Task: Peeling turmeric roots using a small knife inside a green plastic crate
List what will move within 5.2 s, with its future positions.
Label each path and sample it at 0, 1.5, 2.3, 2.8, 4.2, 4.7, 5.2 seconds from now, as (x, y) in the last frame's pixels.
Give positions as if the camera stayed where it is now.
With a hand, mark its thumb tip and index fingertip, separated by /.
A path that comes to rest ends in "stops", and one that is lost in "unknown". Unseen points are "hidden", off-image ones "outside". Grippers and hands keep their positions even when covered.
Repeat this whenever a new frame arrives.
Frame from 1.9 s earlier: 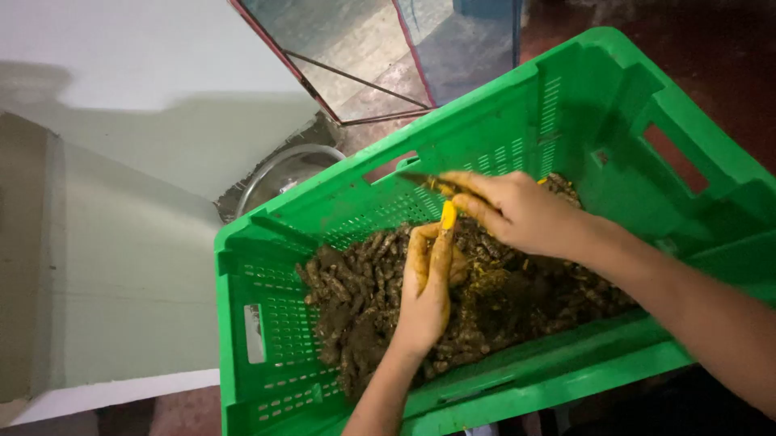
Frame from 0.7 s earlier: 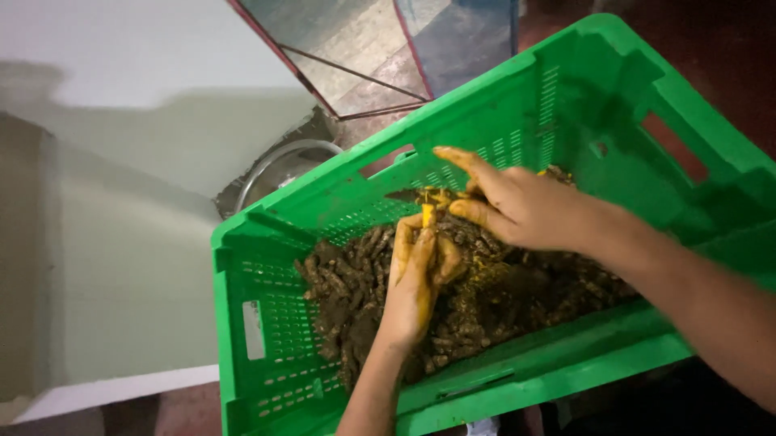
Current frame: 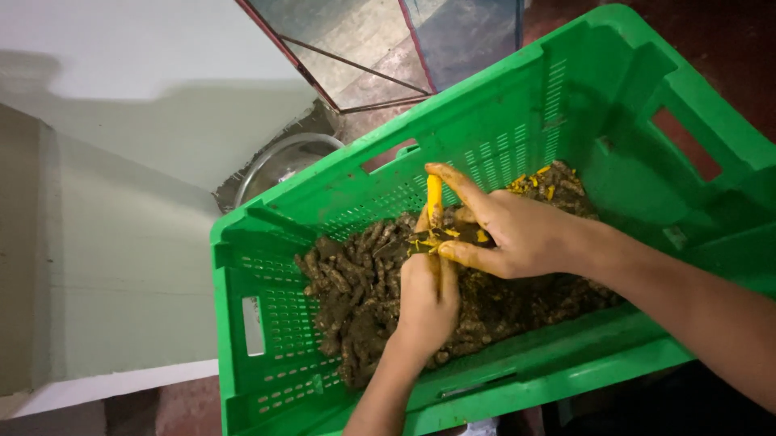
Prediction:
small knife: (449, 237) (452, 168) (426, 205) (430, 233) (448, 190) (469, 149) (441, 225)
slender turmeric root: (434, 202) (444, 208) (404, 220) (420, 207) (435, 214) (424, 209) (421, 204)
left hand: (448, 255)/(455, 267) (443, 244)/(433, 209) (392, 222)/(401, 200) (422, 245)/(419, 219) (430, 246)/(432, 241) (414, 231)/(419, 227) (410, 235)/(416, 228)
right hand: (450, 251)/(428, 163) (473, 184)/(465, 132) (447, 210)/(436, 169) (441, 243)/(422, 164) (448, 195)/(451, 143) (472, 173)/(482, 133) (442, 225)/(436, 167)

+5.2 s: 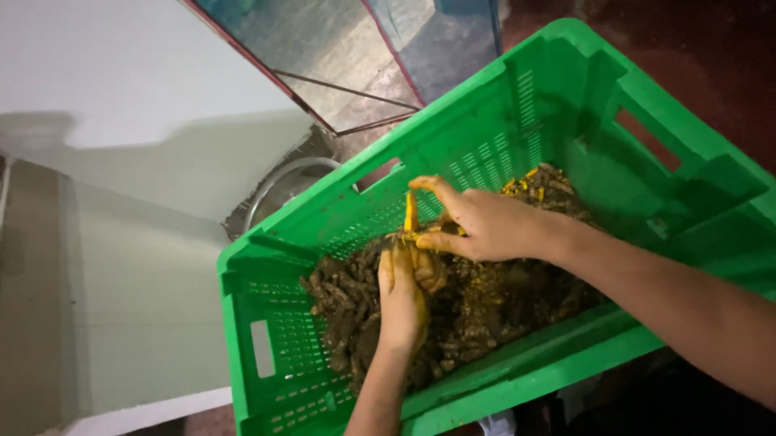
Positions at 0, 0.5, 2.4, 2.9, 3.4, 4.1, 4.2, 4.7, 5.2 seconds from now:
small knife: (427, 235) (421, 186) hidden hidden hidden (700, 194) (683, 196) (514, 208) (411, 250)
large bulbous turmeric root: hidden hidden hidden hidden hidden (555, 212) (529, 203) (428, 236) (410, 234)
left hand: (402, 246)/(408, 239) (398, 236)/(420, 246) (437, 277)/(444, 255) (523, 298)/(524, 288) (528, 276)/(534, 265) (577, 227)/(576, 215) (540, 216)/(551, 208) (416, 233)/(425, 217) (376, 242)/(389, 220)
right hand: (427, 234)/(417, 181) (435, 199)/(435, 152) unknown

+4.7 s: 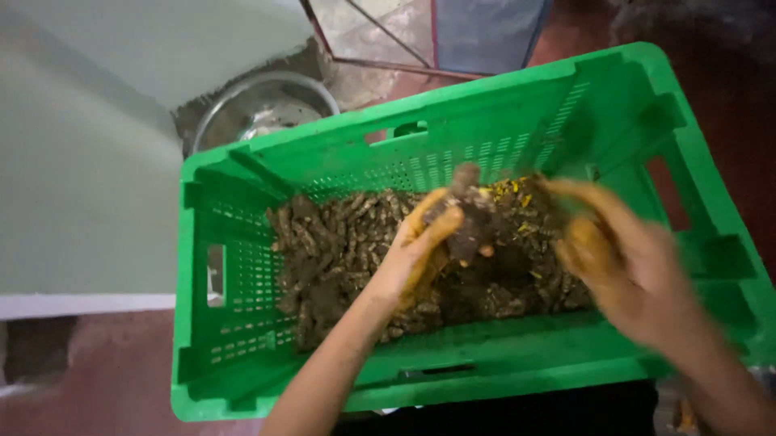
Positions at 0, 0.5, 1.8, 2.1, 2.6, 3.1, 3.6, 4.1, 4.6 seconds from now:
small knife: (572, 224) (441, 229) (434, 244) (438, 202) (465, 189) (434, 241) (435, 256) (415, 235) (456, 201)
large bulbous turmeric root: (466, 220) (433, 208) (449, 222) (439, 207) (437, 205) (432, 202) (437, 215) (431, 210) (427, 217)
left hand: (457, 215)/(465, 199) (398, 206)/(412, 186) (411, 201)/(433, 216) (402, 199)/(430, 200) (413, 176)/(422, 180) (404, 174)/(416, 179) (421, 188)/(434, 191) (403, 204)/(419, 204) (409, 189)/(429, 204)
right hand: (572, 236)/(551, 195) (449, 238)/(475, 175) (443, 244)/(454, 194) (439, 205)/(453, 175) (473, 165)/(453, 220) (432, 238)/(429, 174) (435, 270)/(434, 192) (423, 244)/(435, 199) (463, 201)/(440, 191)

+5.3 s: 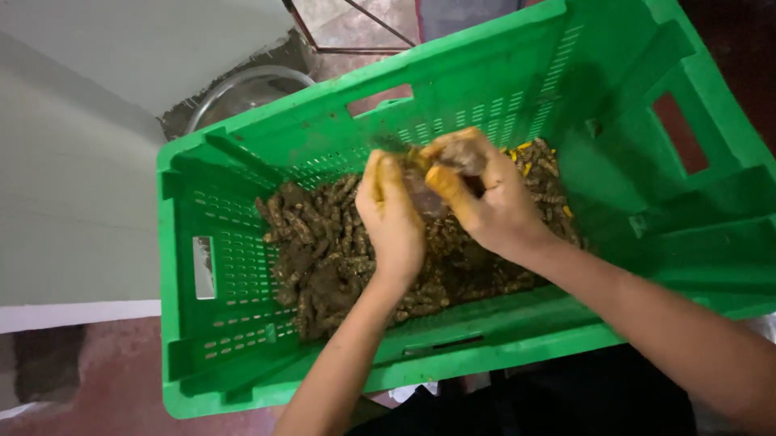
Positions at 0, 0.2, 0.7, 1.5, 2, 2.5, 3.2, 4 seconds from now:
small knife: (422, 162) (444, 146) (440, 158) (400, 223) (404, 244) (399, 189) (416, 190) (425, 204)
large bulbous turmeric root: (422, 185) (427, 179) (410, 177) (409, 191) (414, 204) (398, 182) (397, 203) (399, 195)
left hand: (395, 165)/(412, 165) (403, 156)/(411, 156) (394, 141)/(411, 147) (380, 153)/(404, 162) (388, 161)/(416, 177) (355, 156)/(388, 161) (376, 179)/(372, 181) (384, 154)/(410, 173)
right hand: (431, 171)/(429, 156) (457, 147)/(445, 153) (438, 156)/(450, 118) (415, 218)/(408, 167) (417, 243)/(426, 196) (417, 196)/(418, 154) (421, 189)/(433, 216) (434, 205)/(430, 168)

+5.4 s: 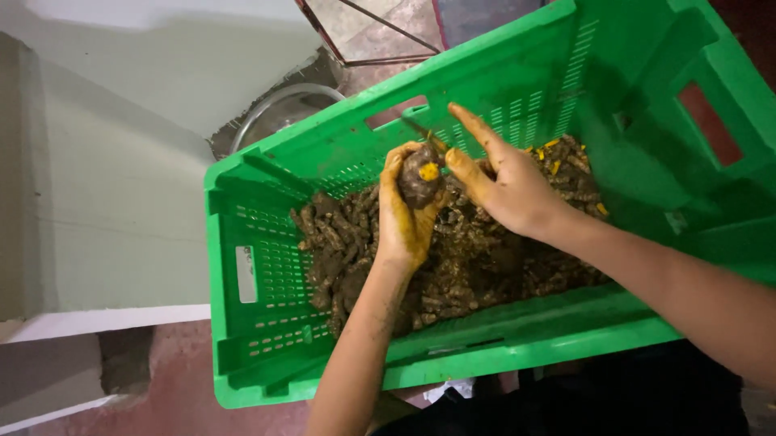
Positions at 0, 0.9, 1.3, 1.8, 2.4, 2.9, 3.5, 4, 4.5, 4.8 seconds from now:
small knife: (436, 143) (448, 140) (441, 153) (438, 182) (420, 217) (418, 205) (455, 142) (412, 206) (421, 198) (434, 180)
large bulbous turmeric root: (421, 178) (419, 181) (417, 178) (416, 197) (435, 191) (433, 192) (436, 206) (426, 189) (427, 195) (420, 192)
left hand: (399, 158)/(415, 150) (396, 155)/(434, 157) (393, 153)/(433, 164) (384, 151)/(429, 179) (411, 162)/(433, 169) (402, 150)/(446, 175) (397, 175)/(443, 194) (398, 166)/(440, 169) (400, 179)/(438, 194) (398, 167)/(432, 176)
right hand: (459, 155)/(458, 116) (462, 155)/(451, 143) (456, 168)/(450, 139) (452, 192)/(448, 176) (434, 225)/(436, 160) (440, 205)/(452, 170) (467, 165)/(486, 110) (431, 214)/(454, 185) (454, 194)/(475, 158) (455, 184)/(471, 161)

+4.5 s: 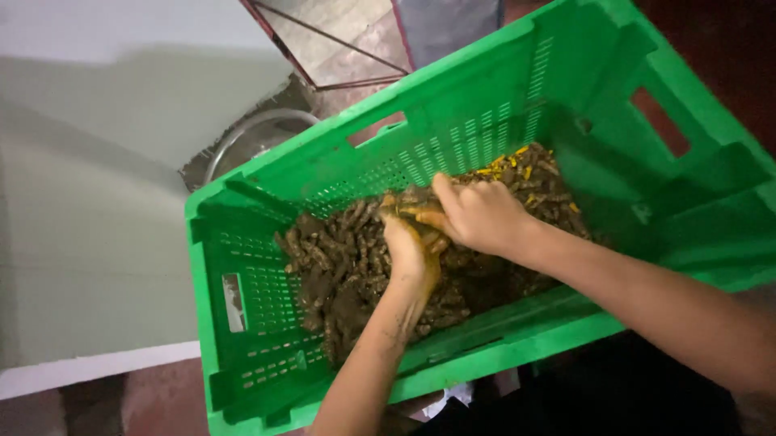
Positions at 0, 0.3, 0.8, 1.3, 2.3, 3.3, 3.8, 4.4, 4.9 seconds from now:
small knife: (410, 211) (421, 193) (394, 222) (412, 181) (399, 213) (399, 215) (414, 181) (459, 142) (412, 216)
large bulbous turmeric root: (415, 207) (407, 205) (404, 206) (391, 208) (404, 205) (402, 203) (405, 213) (400, 220) (414, 208)
left hand: (387, 194)/(425, 206) (384, 183)/(417, 189) (378, 195)/(411, 195) (353, 184)/(389, 192) (375, 181)/(404, 186) (365, 198)/(393, 210) (375, 180)/(412, 189) (372, 197)/(402, 206) (375, 190)/(412, 206)
right hand: (441, 204)/(457, 168) (442, 194)/(454, 171) (414, 229)/(430, 196) (429, 188)/(452, 167) (418, 221)/(433, 188) (414, 223)/(432, 194) (431, 182)/(455, 162) (478, 155)/(503, 151) (434, 214)/(457, 192)

